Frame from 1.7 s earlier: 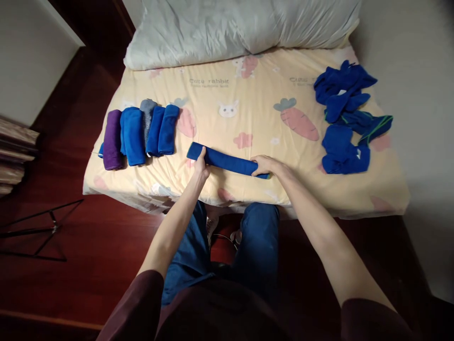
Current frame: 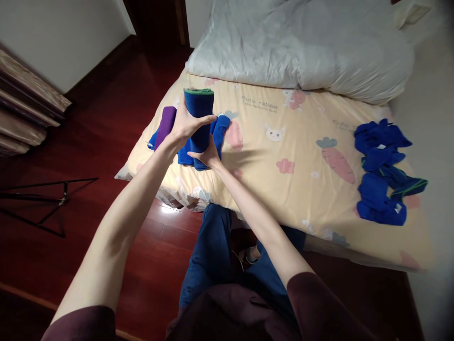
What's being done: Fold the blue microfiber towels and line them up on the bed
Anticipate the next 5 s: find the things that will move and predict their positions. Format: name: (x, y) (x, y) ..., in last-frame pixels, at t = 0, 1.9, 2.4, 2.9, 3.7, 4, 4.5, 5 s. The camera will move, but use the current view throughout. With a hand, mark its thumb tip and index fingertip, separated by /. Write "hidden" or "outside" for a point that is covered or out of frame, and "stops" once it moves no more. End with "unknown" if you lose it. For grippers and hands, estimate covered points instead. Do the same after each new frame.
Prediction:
blue microfiber towel with green trim: (200, 123) hidden hidden (203, 133) stops
blue microfiber towel with green trim: (402, 181) (403, 170) outside (300, 263) (244, 285) (299, 309) (320, 317) (308, 318)
left hand: (214, 113)/(195, 97) (293, 205)/(295, 203) (292, 207)/(295, 203) (294, 206)/(295, 202) (246, 298)/(244, 285) outside/(298, 300) (261, 282)/(254, 272) (218, 278)/(244, 279)
right hand: (188, 152)/(208, 130) (392, 179)/(403, 177) outside (311, 293)/(305, 286) (250, 308)/(249, 309) (335, 340)/(310, 319) outside outside

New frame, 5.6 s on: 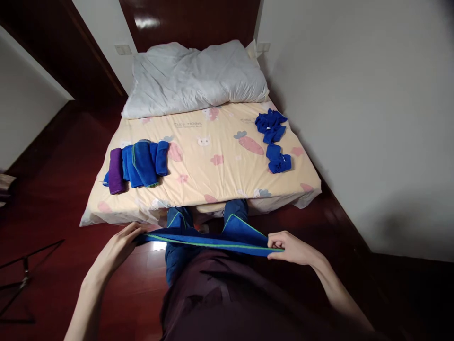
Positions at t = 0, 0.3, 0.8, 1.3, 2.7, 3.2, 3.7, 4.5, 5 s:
blue microfiber towel with green trim: (209, 242) (209, 236) (202, 188) (216, 178) (213, 162) (213, 168) stops
left hand: (138, 238)/(147, 236) (134, 225)/(137, 224) (121, 169)/(126, 170) (117, 168)/(123, 171) (166, 188)/(172, 186) (171, 198)/(174, 198) (174, 205)/(178, 204) (212, 181)/(211, 174) (183, 184)/(176, 178)
right hand: (267, 255)/(276, 253) (273, 228)/(273, 230) (295, 163)/(289, 163) (318, 161)/(317, 161) (264, 173)/(260, 174) (265, 183)/(261, 182) (265, 189)/(261, 189) (213, 179)/(212, 172) (255, 174)/(258, 168)

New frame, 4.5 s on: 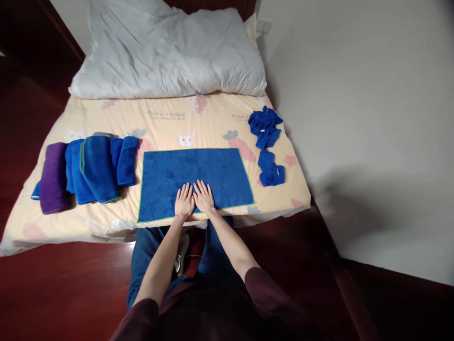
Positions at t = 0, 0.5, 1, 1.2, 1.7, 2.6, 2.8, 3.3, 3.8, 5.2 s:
left hand: (193, 196)/(192, 185) (155, 200)/(147, 190) (216, 190)/(215, 180) (209, 180)/(208, 172) (157, 167)/(152, 159) (189, 163)/(187, 154) (176, 157)/(170, 149) (162, 157)/(156, 149) (150, 211)/(144, 199) (171, 259)/(175, 253)
right hand: (194, 192)/(194, 183) (244, 187)/(247, 179) (243, 188)/(246, 179) (243, 189)/(246, 179) (243, 188)/(246, 179) (197, 161)/(199, 153) (216, 156)/(220, 149) (229, 154)/(235, 147) (244, 194)/(249, 184) (204, 225)/(203, 223)

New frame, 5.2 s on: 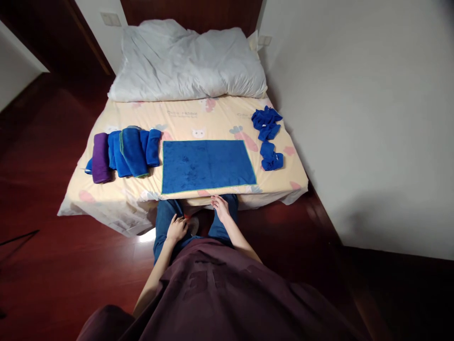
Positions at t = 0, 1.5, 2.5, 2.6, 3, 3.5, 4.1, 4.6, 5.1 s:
blue microfiber towel with green trim: (207, 165) (208, 166) (211, 160) (209, 163) (209, 160) (204, 149) (205, 161) (207, 175) (206, 127)
left hand: (187, 224)/(190, 221) (208, 142)/(207, 140) (205, 124)/(205, 124) (204, 120)/(203, 119) (187, 111)/(184, 110) (157, 120)/(154, 117) (148, 153)/(146, 150) (160, 149)/(157, 147) (160, 125)/(157, 123)
right hand: (215, 196)/(214, 195) (207, 192)/(204, 188) (221, 187)/(216, 192) unknown

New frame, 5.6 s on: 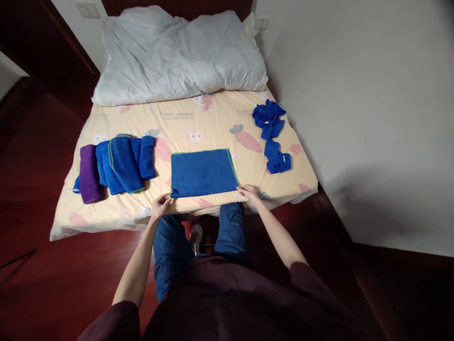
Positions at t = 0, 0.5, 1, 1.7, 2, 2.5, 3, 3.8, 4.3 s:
left hand: (175, 197)/(172, 195) (173, 206)/(170, 204) (175, 162)/(174, 165) (174, 156)/(174, 158) (181, 158)/(178, 154) (193, 171)/(188, 162) (186, 196)/(182, 185) (175, 208)/(182, 201) (181, 204)/(187, 194)
right hand: (234, 187)/(239, 188) (237, 196)/(241, 195) (228, 160)/(231, 167) (233, 155)/(233, 157) (226, 155)/(227, 152) (224, 166)/(227, 158) (230, 191)/(231, 179) (239, 200)/(232, 193) (233, 198)/(225, 192)

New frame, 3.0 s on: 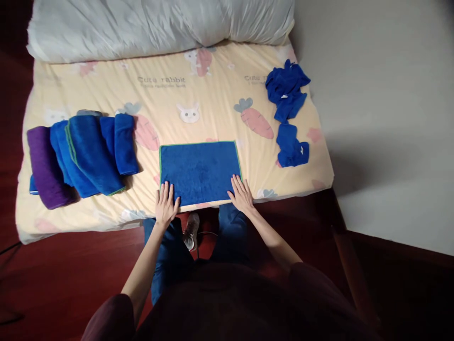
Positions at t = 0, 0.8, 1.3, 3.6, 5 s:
left hand: (179, 197)/(172, 183) (165, 214)/(173, 203) (172, 207)/(180, 195) (160, 195)/(160, 200) (161, 205)/(169, 200)
right hand: (231, 190)/(233, 175) (241, 201)/(233, 193) (235, 199)/(226, 191) (235, 184)/(236, 189) (235, 194)/(227, 189)

